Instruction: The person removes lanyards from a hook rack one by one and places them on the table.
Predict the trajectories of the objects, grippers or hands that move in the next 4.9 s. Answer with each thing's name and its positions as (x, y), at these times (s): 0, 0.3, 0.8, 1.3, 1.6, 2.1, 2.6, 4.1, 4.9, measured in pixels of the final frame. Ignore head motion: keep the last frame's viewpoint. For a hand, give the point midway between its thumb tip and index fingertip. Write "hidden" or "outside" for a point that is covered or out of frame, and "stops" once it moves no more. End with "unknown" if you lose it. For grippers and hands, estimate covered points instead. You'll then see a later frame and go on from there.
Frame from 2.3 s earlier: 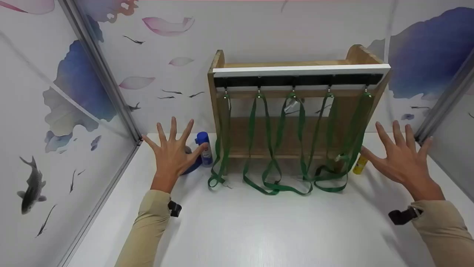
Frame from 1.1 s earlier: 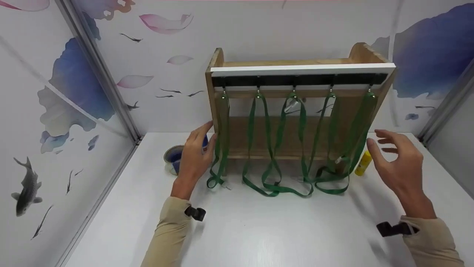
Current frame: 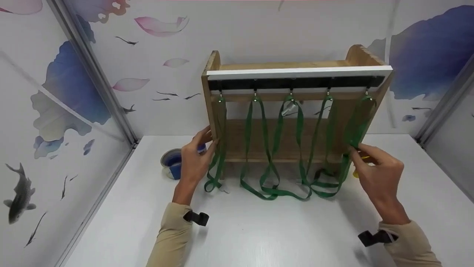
green lanyard: (351, 147) (356, 150) (353, 147) (353, 160) (356, 173) (354, 174) (359, 201) (333, 203) (359, 190)
right hand: (356, 147) (369, 142) (365, 143) (369, 147) (365, 155) (362, 157) (370, 178) (332, 206) (367, 194)

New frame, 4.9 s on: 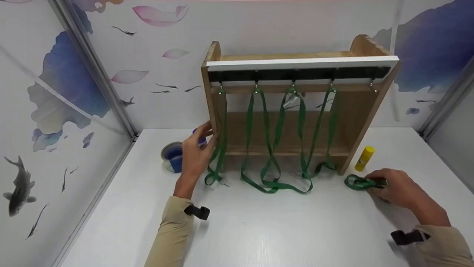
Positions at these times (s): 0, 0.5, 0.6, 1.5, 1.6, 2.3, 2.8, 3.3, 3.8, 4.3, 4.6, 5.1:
green lanyard: (324, 136) (324, 136) (324, 136) (324, 136) (324, 136) (322, 129) (321, 128) (324, 155) (323, 157) (324, 166) (330, 165) (338, 170)
right hand: (369, 187) (351, 167) (344, 158) (318, 140) (321, 138) (324, 133) (325, 135) (340, 128) (340, 130) (345, 140) (354, 139) (355, 142)

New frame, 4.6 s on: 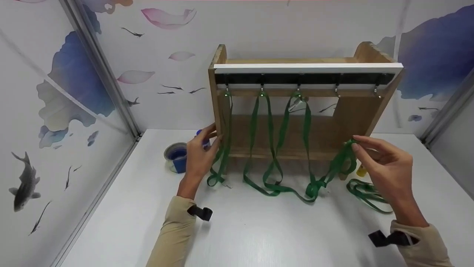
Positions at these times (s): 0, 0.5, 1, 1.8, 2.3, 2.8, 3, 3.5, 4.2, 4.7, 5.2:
green lanyard: (333, 169) (341, 174) (339, 207) (335, 226) (327, 227) (339, 207) (338, 196) (327, 186) (329, 188) (332, 191) (332, 191)
right hand: (357, 144) (358, 147) (334, 176) (323, 206) (328, 231) (344, 213) (342, 201) (330, 187) (302, 156) (298, 145) (297, 144)

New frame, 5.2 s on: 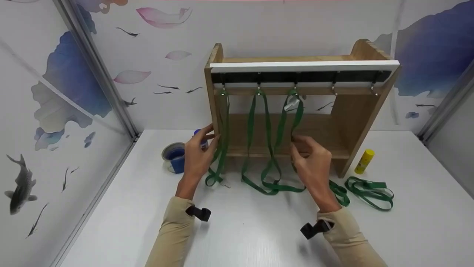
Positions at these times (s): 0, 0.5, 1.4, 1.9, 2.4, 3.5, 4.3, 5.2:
green lanyard: (287, 142) (281, 140) (300, 144) (309, 155) (307, 165) (297, 172) (304, 217) (291, 220)
right hand: (295, 143) (284, 144) (317, 127) (318, 132) (314, 136) (306, 147) (296, 199) (293, 221)

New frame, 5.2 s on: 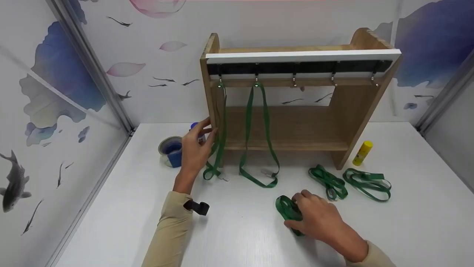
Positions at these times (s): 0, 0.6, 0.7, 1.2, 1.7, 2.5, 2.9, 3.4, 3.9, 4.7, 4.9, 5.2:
green lanyard: (290, 212) (294, 184) (292, 184) stops
green lanyard: (258, 137) (258, 137) (258, 137) (258, 137) (258, 137) (258, 137) (261, 137) (264, 136) (260, 120) (251, 157) (255, 155) (250, 168)
left hand: (219, 125) (219, 126) (219, 126) (218, 126) (219, 126) (260, 134) (267, 142) (271, 141) (255, 123) (262, 133) (256, 130) (255, 136)
right hand: (292, 213) (297, 183) (295, 182) (321, 149) (362, 127) stops

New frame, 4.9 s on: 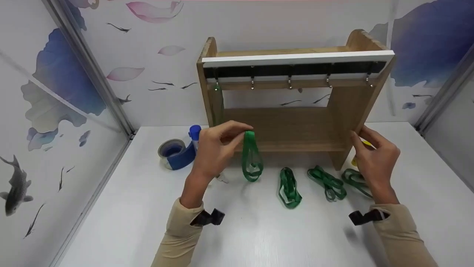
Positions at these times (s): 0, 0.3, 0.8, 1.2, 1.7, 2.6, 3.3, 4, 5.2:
green lanyard: (252, 156) (247, 169) (247, 166) (250, 177) (250, 179) (252, 171) (248, 171) (248, 174) (247, 180)
left hand: (253, 132) (251, 138) (253, 147) (257, 159) (257, 166) (251, 143) (248, 148) (251, 150) (240, 136)

